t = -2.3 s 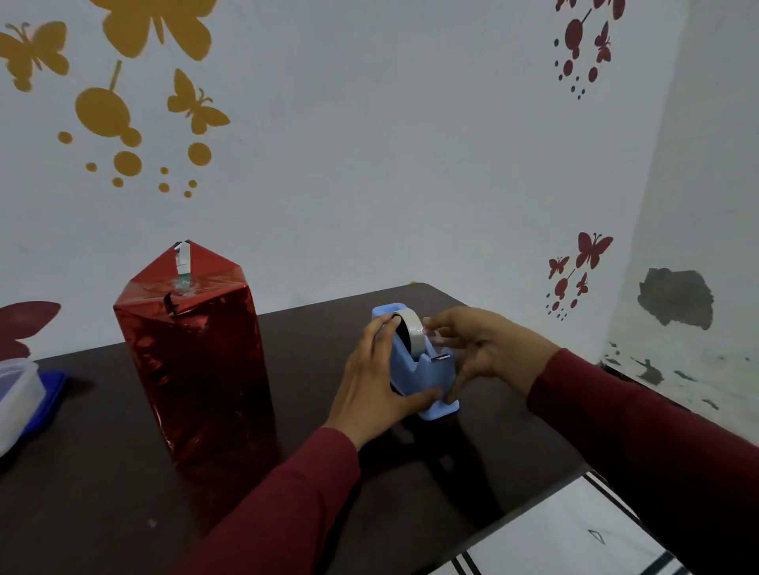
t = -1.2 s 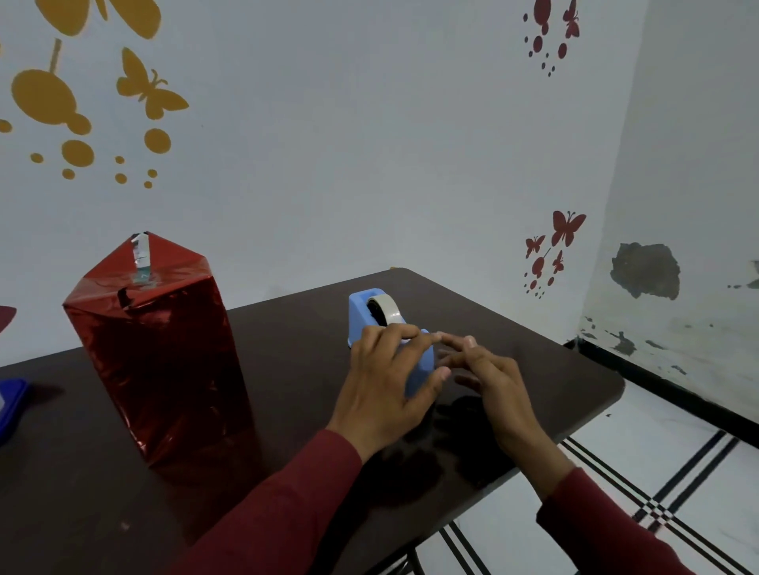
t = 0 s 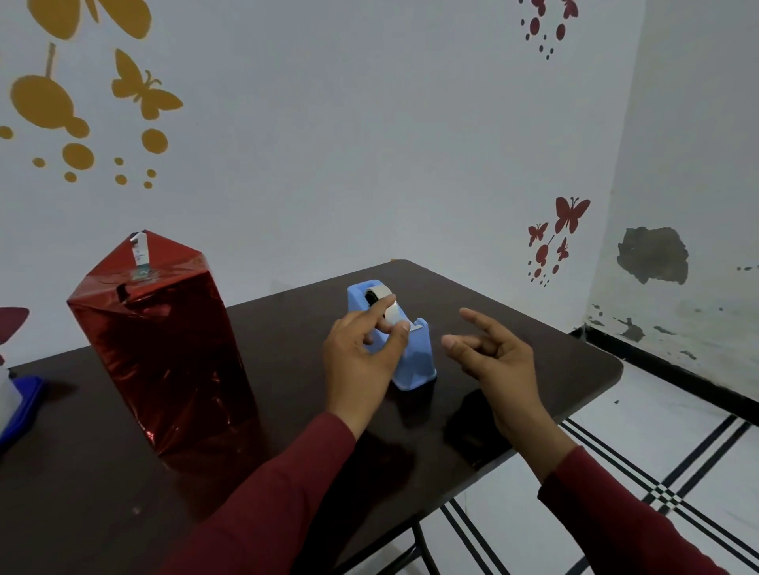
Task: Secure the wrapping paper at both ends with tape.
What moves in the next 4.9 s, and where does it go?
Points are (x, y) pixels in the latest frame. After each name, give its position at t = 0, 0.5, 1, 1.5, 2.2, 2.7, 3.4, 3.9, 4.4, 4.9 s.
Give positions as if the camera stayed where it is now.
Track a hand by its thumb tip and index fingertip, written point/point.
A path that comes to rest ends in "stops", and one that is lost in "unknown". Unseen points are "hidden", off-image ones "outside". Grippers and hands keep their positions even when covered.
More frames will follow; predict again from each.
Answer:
piece of clear tape: (444, 340) (306, 270) (183, 261) (185, 233) (173, 268) (115, 235) (132, 254) (140, 262) (145, 273) (140, 270)
left hand: (404, 325)/(395, 296) (238, 265)/(237, 237) (136, 315)/(133, 266) (145, 245)/(133, 258) (116, 285)/(116, 282) (115, 283)/(110, 268) (110, 284)/(108, 271) (104, 273)/(112, 273) (114, 269)/(103, 276) (112, 268)/(104, 274)
right hand: (444, 345)/(456, 312) (310, 268)/(327, 223) (180, 251)/(226, 203) (170, 229)/(225, 210) (165, 270)/(222, 211) (120, 233)/(124, 189) (141, 256)/(137, 219) (134, 268)/(139, 225) (128, 272)/(154, 186) (152, 264)/(158, 222)

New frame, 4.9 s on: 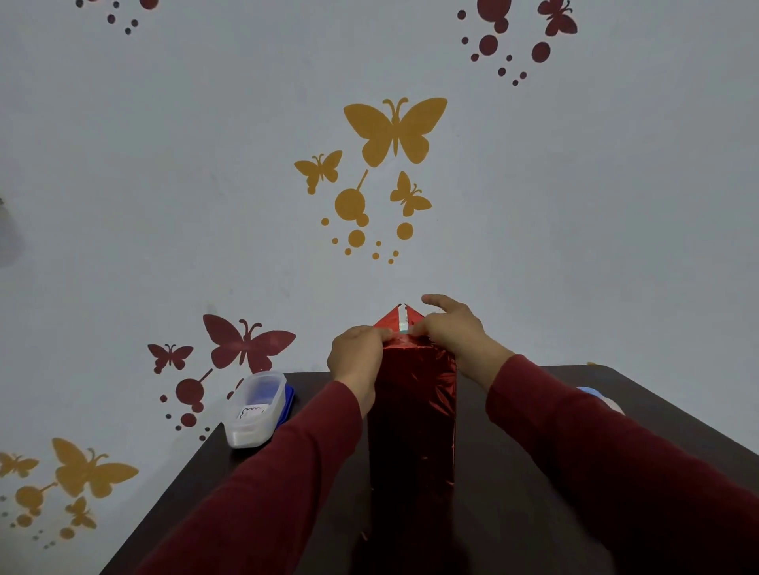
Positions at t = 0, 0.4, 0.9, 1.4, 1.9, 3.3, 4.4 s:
left hand: (389, 330)/(384, 333) (368, 314)/(377, 333) (629, 460)/(599, 404) (654, 494)/(608, 406) (654, 498)/(607, 405) (685, 496)/(674, 496) (594, 432)/(605, 406)
right hand: (413, 332)/(418, 298) (470, 319)/(459, 301) (620, 393)/(631, 421) (630, 455)/(632, 466) (658, 460)/(649, 458) (747, 481)/(674, 502) (685, 486)/(691, 457)

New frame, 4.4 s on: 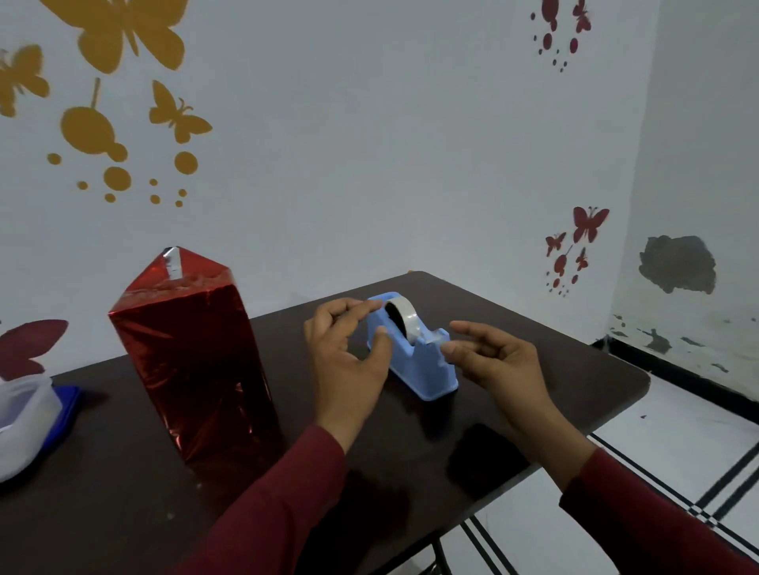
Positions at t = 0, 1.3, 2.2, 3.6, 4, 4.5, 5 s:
piece of clear tape: (439, 345) (196, 277) (190, 286) hidden hidden hidden hidden
left hand: (379, 330)/(382, 304) (169, 288)/(168, 288) (168, 290)/(167, 288) (181, 254)/(166, 222) (429, 359)/(400, 292) (443, 377)/(391, 300) (445, 376)/(391, 301)
right hand: (446, 351)/(450, 327) (211, 277)/(212, 261) (205, 279)/(211, 280) (291, 280)/(295, 289) (444, 320)/(440, 328) (419, 338)/(424, 345) (435, 332)/(432, 339)

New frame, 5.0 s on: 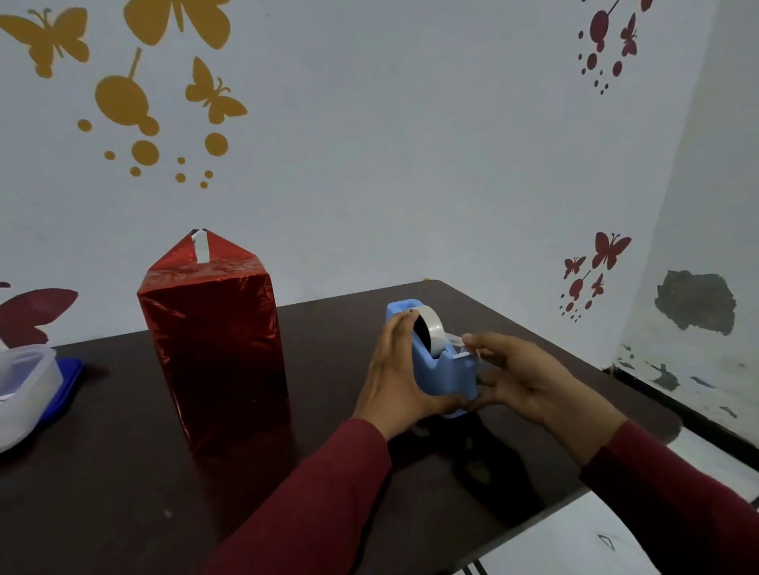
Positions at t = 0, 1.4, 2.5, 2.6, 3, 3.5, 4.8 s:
piece of clear tape: hidden (488, 373) (483, 369) (479, 364) (364, 298) (184, 249) (173, 270)
left hand: (466, 394)/(416, 309) (490, 385)/(480, 379) (476, 363)/(474, 362) (470, 358)/(468, 355) (268, 310)/(262, 294) (140, 276)/(138, 272) (149, 271)/(159, 290)
right hand: (460, 347)/(454, 354) (516, 359)/(482, 390) (493, 379)/(491, 369) (490, 371)/(486, 364) (381, 296)/(377, 291) (201, 245)/(189, 243) (174, 273)/(175, 256)

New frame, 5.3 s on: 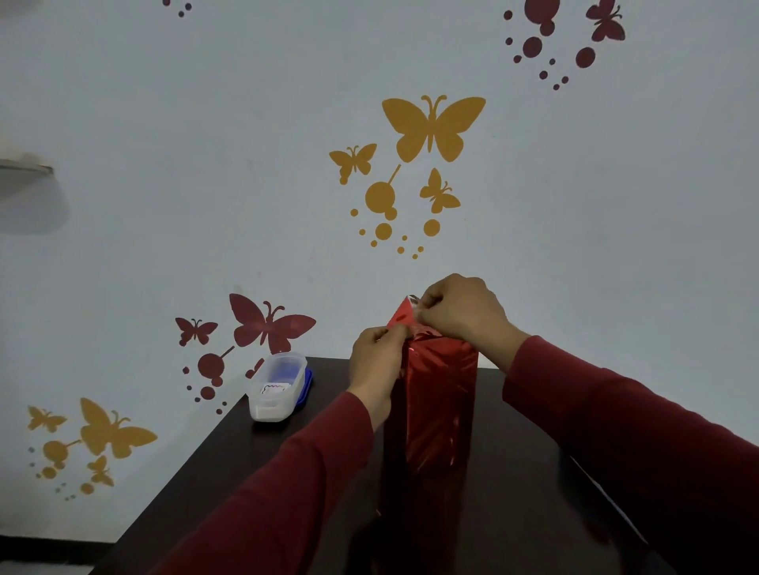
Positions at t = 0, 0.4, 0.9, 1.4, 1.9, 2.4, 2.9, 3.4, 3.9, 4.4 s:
box wrapped in red foil paper: (431, 394) (417, 404) (413, 402) (402, 395) stops
left hand: (411, 326)/(410, 339) (393, 343)/(385, 314) (431, 291)/(426, 290) (563, 363)/(562, 362) (682, 493)/(638, 419) (678, 503)/(635, 416) (683, 508)/(643, 420) (683, 497)/(673, 453) (727, 512)/(710, 507) (713, 494)/(713, 501)
right hand: (420, 313)/(418, 315) (419, 361)/(413, 339) (451, 358)/(435, 304) (548, 361)/(536, 354) (677, 441)/(691, 475) (650, 436)/(642, 442) (681, 487)/(672, 483) (753, 504)/(717, 521) outside/(713, 509) (741, 524)/outside

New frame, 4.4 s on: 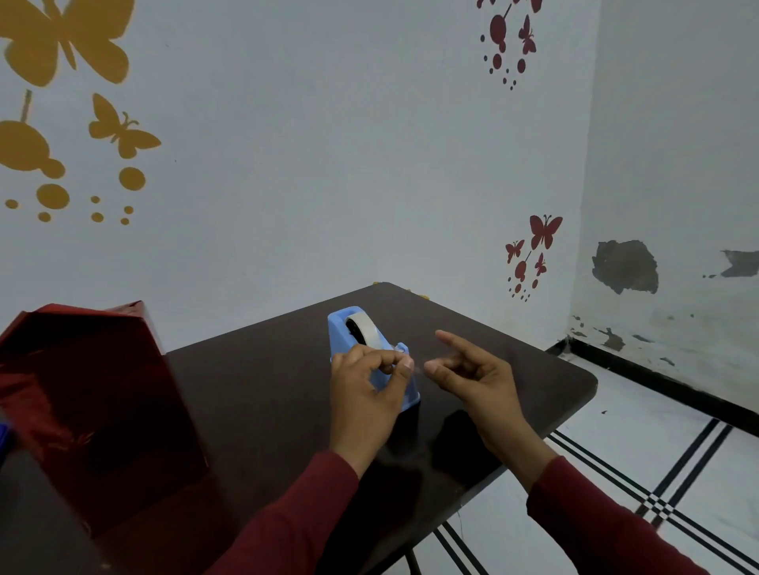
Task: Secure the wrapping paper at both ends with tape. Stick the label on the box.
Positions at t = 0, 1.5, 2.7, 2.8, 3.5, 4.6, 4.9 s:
box wrapped in red foil paper: (101, 415) (118, 413) (119, 414) (118, 415) (122, 417) stops
piece of clear tape: (422, 368) (137, 299) (76, 267) (65, 278) (78, 315) (88, 326) hidden
left hand: (409, 359)/(409, 365) (81, 289)/(76, 295) (40, 337)/(42, 339) (39, 339)/(41, 339) (33, 344)/(41, 341) (55, 332)/(52, 335) (30, 311)/(43, 332)
right hand: (431, 370)/(438, 334) (130, 311)/(171, 239) (65, 260)/(110, 213) (57, 275)/(87, 231) (74, 313)/(103, 280) (89, 326)/(130, 282) (69, 321)/(92, 320)

